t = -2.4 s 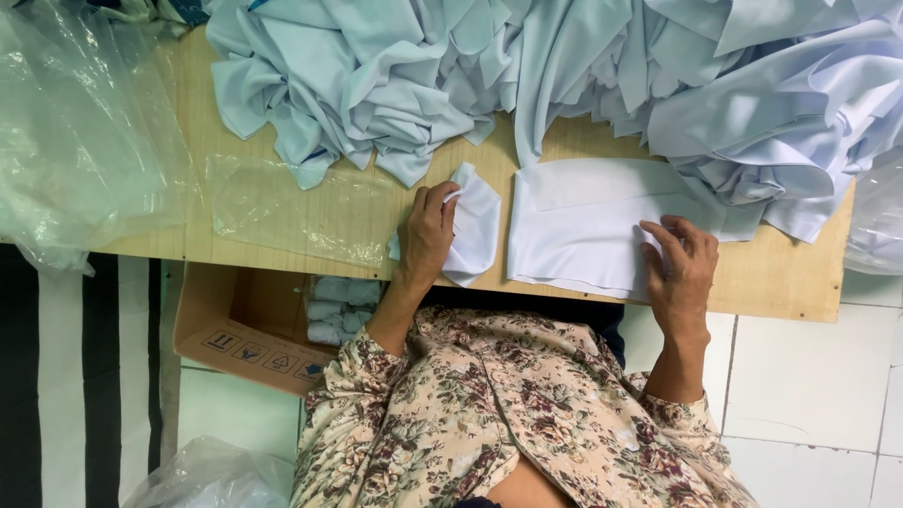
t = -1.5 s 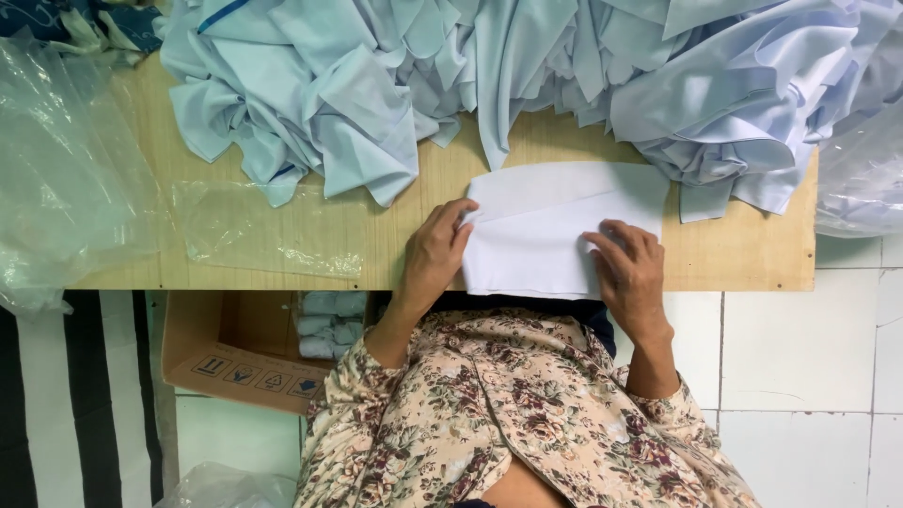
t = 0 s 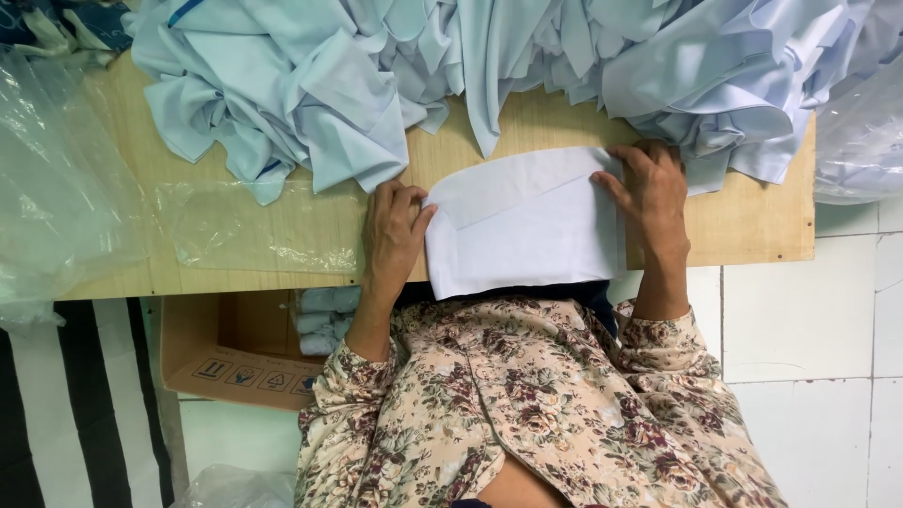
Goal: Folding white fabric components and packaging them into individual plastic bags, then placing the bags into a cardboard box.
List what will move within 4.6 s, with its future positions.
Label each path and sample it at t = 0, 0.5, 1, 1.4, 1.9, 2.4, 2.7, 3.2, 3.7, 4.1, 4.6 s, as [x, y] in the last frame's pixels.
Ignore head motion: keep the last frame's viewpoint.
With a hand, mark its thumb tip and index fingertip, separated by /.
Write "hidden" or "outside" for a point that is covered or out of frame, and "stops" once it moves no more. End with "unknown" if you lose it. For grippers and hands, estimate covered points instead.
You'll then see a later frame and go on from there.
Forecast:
wide white fabric piece: [522, 224] [524, 207] [526, 230] [524, 234] [526, 240] [525, 233] [523, 230] [524, 226] [513, 226] [491, 230] [493, 228]
left hand: [431, 205]/[420, 194] [421, 182]/[417, 145] [419, 217]/[433, 216] [438, 272]/[444, 250] [435, 271]/[435, 263] [427, 236]/[416, 248] [466, 249]/[467, 242] [556, 258]/[559, 226] [556, 257]/[557, 228] [522, 232]/[526, 202] [524, 234]/[525, 221]
right hand: [600, 173]/[615, 151] [618, 149]/[617, 140] [613, 232]/[603, 229] [598, 267]/[597, 253] [611, 270]/[606, 263] [617, 233]/[623, 235] [613, 229]/[626, 232] [604, 224]/[630, 207] [583, 231]/[598, 215] [538, 228]/[554, 181] [559, 232]/[575, 214]

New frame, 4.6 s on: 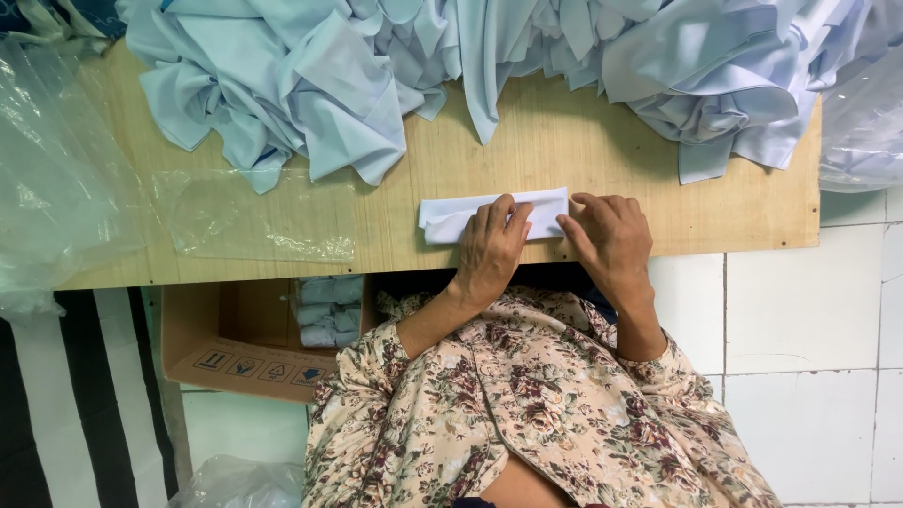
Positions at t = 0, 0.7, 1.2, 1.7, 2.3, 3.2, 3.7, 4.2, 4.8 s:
wide white fabric piece: [494, 214] [520, 214] [513, 214] [512, 215] [509, 223] [511, 220] [512, 221] [505, 223] [494, 236]
left hand: [525, 220]/[526, 206] [520, 200]/[530, 191] [516, 195]/[519, 176] [487, 195]/[496, 178] [502, 212]/[507, 198] [513, 247]/[501, 213] [498, 241]/[506, 224] [492, 237]/[485, 215] [483, 245]/[487, 209]
right hand: [561, 218]/[577, 200] [551, 223]/[544, 199] [543, 219]/[553, 189] [540, 211]/[549, 177] [540, 211]/[510, 193] [532, 226]/[532, 191] [530, 232]/[535, 197] [522, 227]/[524, 189] [511, 258]/[501, 230]

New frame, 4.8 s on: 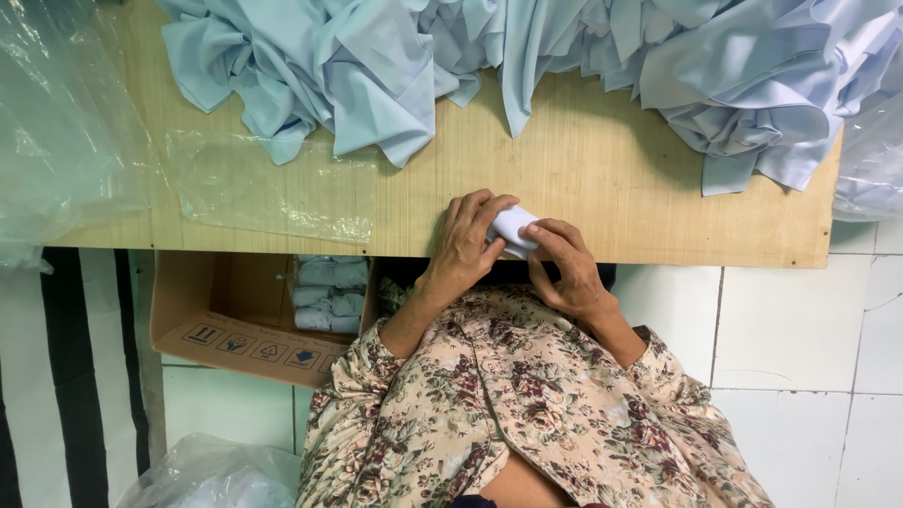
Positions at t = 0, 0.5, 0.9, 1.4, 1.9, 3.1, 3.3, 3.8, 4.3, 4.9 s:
wide white fabric piece: [516, 229] [506, 235] [480, 237] [463, 234] [435, 229] [300, 200] [296, 198] [249, 203] [225, 206] [181, 197]
small clear plastic bag: [272, 186] [272, 186] [263, 183] [334, 225] [329, 220] [304, 218] [305, 212] [278, 211] [268, 214] [253, 191]
left hand: [502, 238]/[512, 201] [475, 252]/[491, 248] [344, 223]/[335, 219] [393, 258]/[389, 251] [424, 251]/[417, 240] [359, 232]/[360, 210] [303, 217]/[274, 191] [306, 226]/[280, 189] [271, 236]/[248, 189] [254, 199]/[200, 172]
right hand: [530, 252]/[527, 223] [516, 247]/[512, 216] [498, 242]/[479, 217] [477, 245]/[479, 216] [447, 237]/[440, 214] [374, 227]/[349, 136] [366, 226]/[343, 132] [318, 220]/[283, 126] [321, 214]/[275, 140] [415, 157]/[394, 147]

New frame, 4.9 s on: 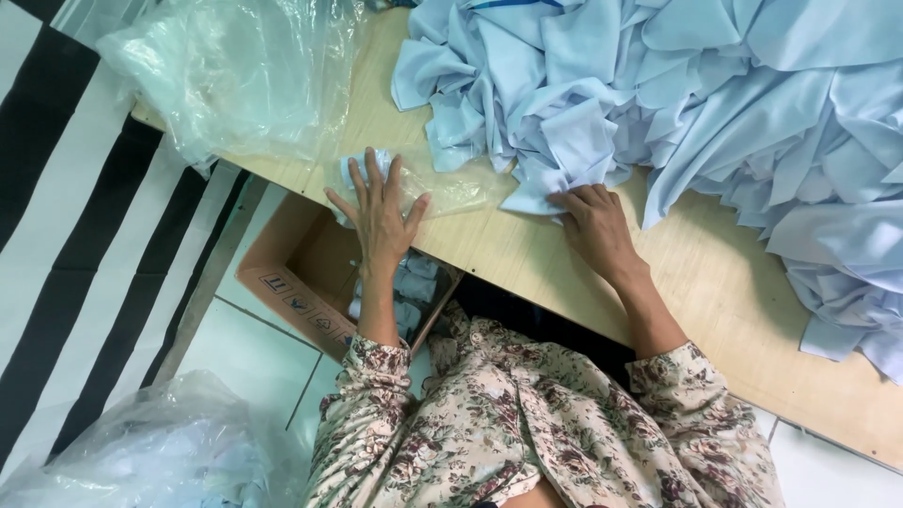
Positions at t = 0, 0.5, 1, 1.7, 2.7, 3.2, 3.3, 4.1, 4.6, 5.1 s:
small white fabric scrap: [559, 172] [662, 246] [778, 231] hidden hidden hidden hidden hidden hidden hidden
long tapered white fabric piece: hidden hidden hidden [606, 220] [652, 292] [627, 295] [619, 294] [638, 276] [643, 275] [639, 317]
long tapered white fabric piece: hidden hidden hidden [609, 213] [650, 284] [633, 276] [625, 274] [646, 245] [652, 242] [656, 255]
left hand: [427, 194]/[399, 158] [528, 213]/[537, 200] [551, 118]/[560, 108] [640, 311]/[657, 307] [584, 255]/[560, 215] [537, 280]/[538, 260] [524, 276]/[526, 256] [539, 220]/[545, 194] [549, 223]/[554, 187] [537, 242]/[542, 210]
right hand: [564, 215]/[551, 200] [705, 278]/[691, 274] [778, 259]/[793, 246] [649, 286]/[652, 251] [753, 291]/[735, 272] [667, 274]/[676, 261] [674, 284]/[684, 271] [717, 295]/[726, 269] [746, 306]/[750, 294] [716, 397]/[702, 372]

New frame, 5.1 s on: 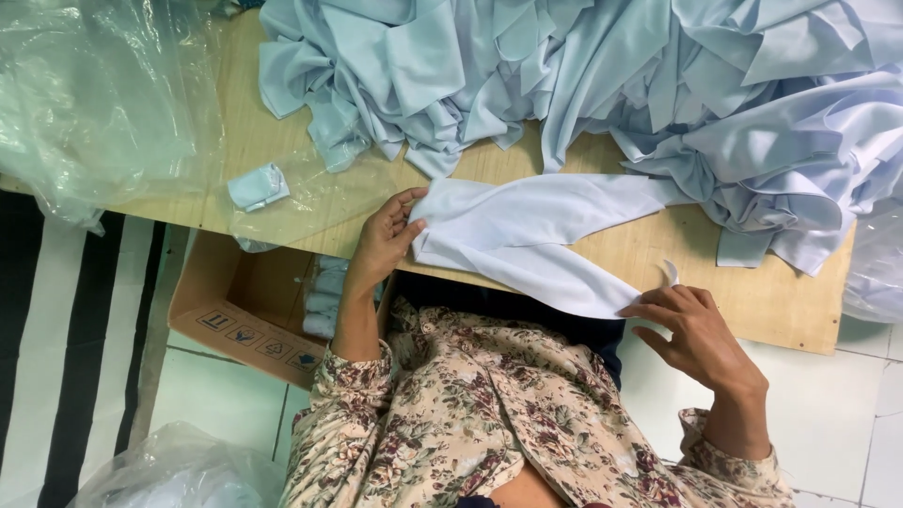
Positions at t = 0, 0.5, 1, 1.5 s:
left hand: [426, 223]/[425, 190] [469, 243]/[470, 222] [446, 299]/[447, 291] [446, 265]/[448, 246]
right hand: [635, 333]/[618, 312] [618, 300]/[622, 286] [653, 283]/[646, 253] [668, 294]/[664, 284]

